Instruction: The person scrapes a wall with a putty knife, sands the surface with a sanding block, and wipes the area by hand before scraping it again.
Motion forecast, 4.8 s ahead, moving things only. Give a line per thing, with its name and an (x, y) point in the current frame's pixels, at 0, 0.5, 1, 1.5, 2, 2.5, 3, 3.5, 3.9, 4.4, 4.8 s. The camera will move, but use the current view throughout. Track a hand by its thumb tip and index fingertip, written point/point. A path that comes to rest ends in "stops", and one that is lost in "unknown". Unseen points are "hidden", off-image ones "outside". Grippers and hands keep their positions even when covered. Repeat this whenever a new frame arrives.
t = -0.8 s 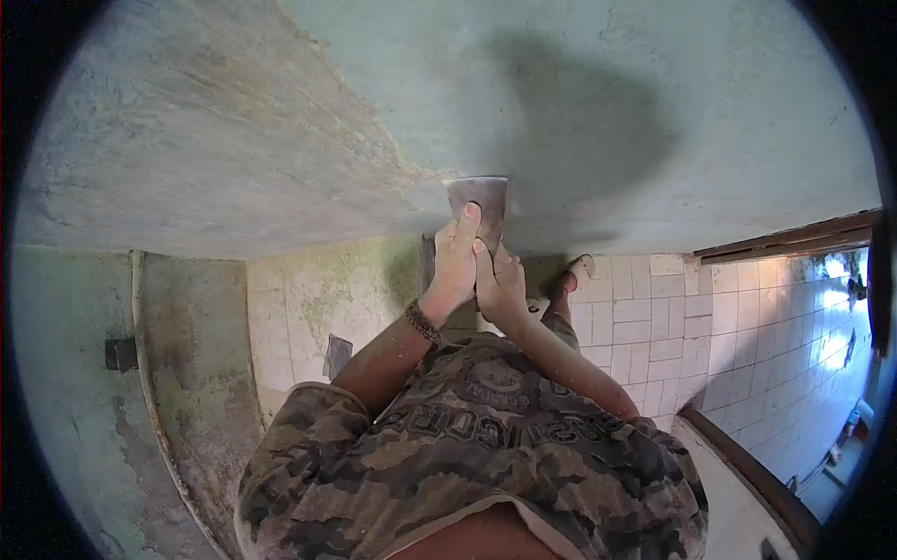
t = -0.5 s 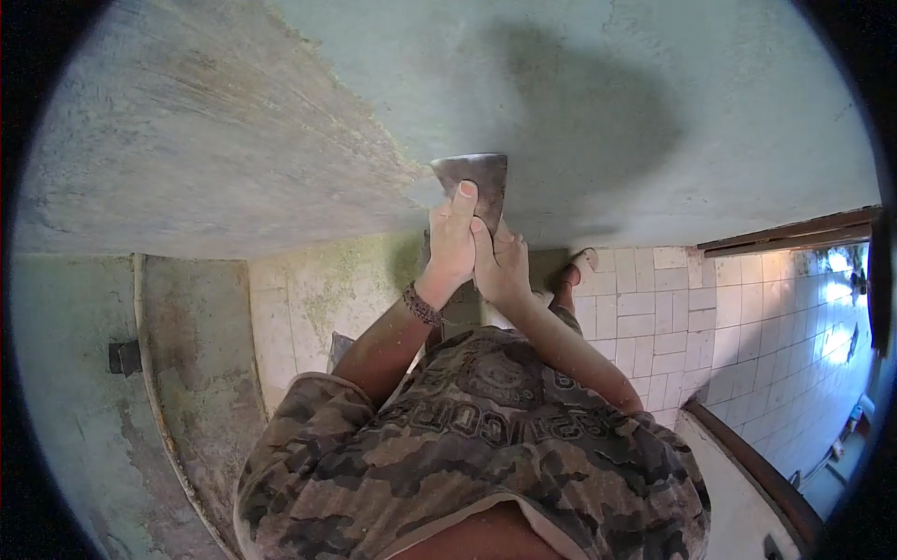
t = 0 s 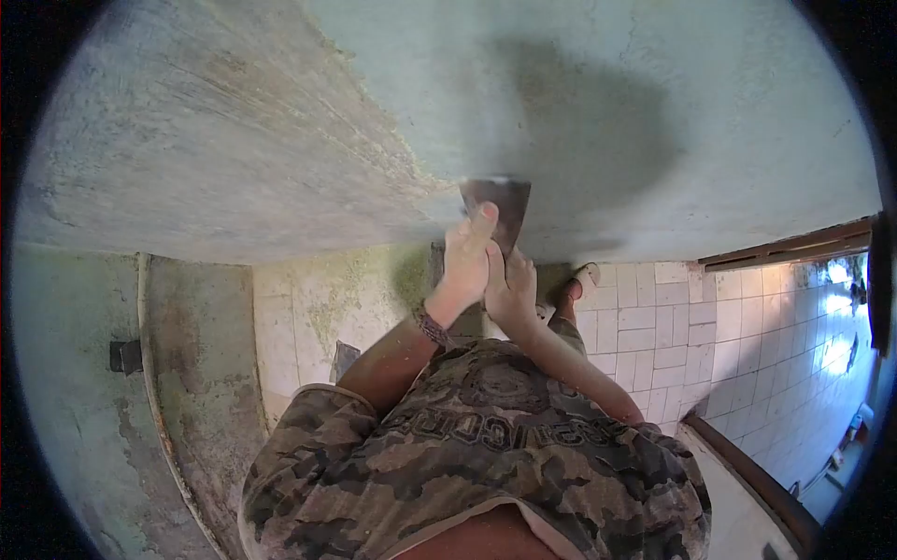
wide metal putty knife: (498, 228) (495, 219) (488, 222) (483, 224) (468, 212) (479, 231) (471, 196) (482, 218) (482, 209) (479, 225) (472, 188)
left hand: (482, 199)/(487, 242) (473, 194)/(488, 234) (474, 195)/(485, 233) (468, 201)/(471, 243) (471, 208)/(453, 237) (468, 208)/(475, 245) (457, 173)/(464, 220) (472, 191)/(474, 232) (476, 187)/(471, 233) (460, 197)/(492, 232) (456, 158)/(478, 190)
right hand: (484, 250)/(481, 230) (480, 242)/(475, 229) (473, 245)/(472, 230) (469, 249)/(463, 244) (455, 243)/(456, 228) (464, 260)/(457, 255) (452, 221)/(441, 220) (465, 238)/(461, 241) (458, 246)/(466, 224) (484, 276)/(463, 281) (481, 239)/(454, 255)

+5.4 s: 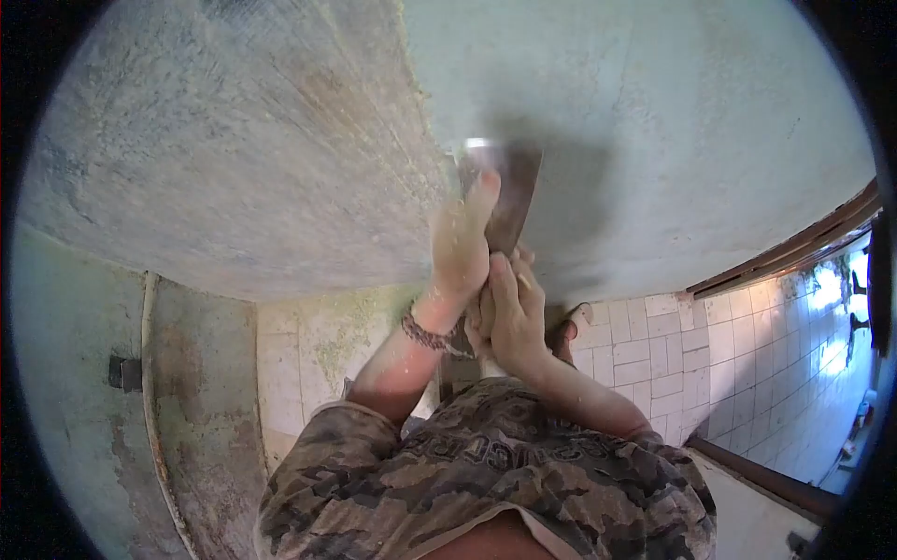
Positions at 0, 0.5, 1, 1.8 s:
wide metal putty knife: (502, 210) (501, 235) (506, 204) (508, 133)
left hand: (485, 175)/(506, 221) (489, 189)/(512, 221) (488, 156)/(506, 192) (485, 56)/(527, 122)
right hand: (503, 261)/(479, 269) (511, 284)/(480, 280) (508, 255)/(482, 252) (512, 221)/(481, 226)

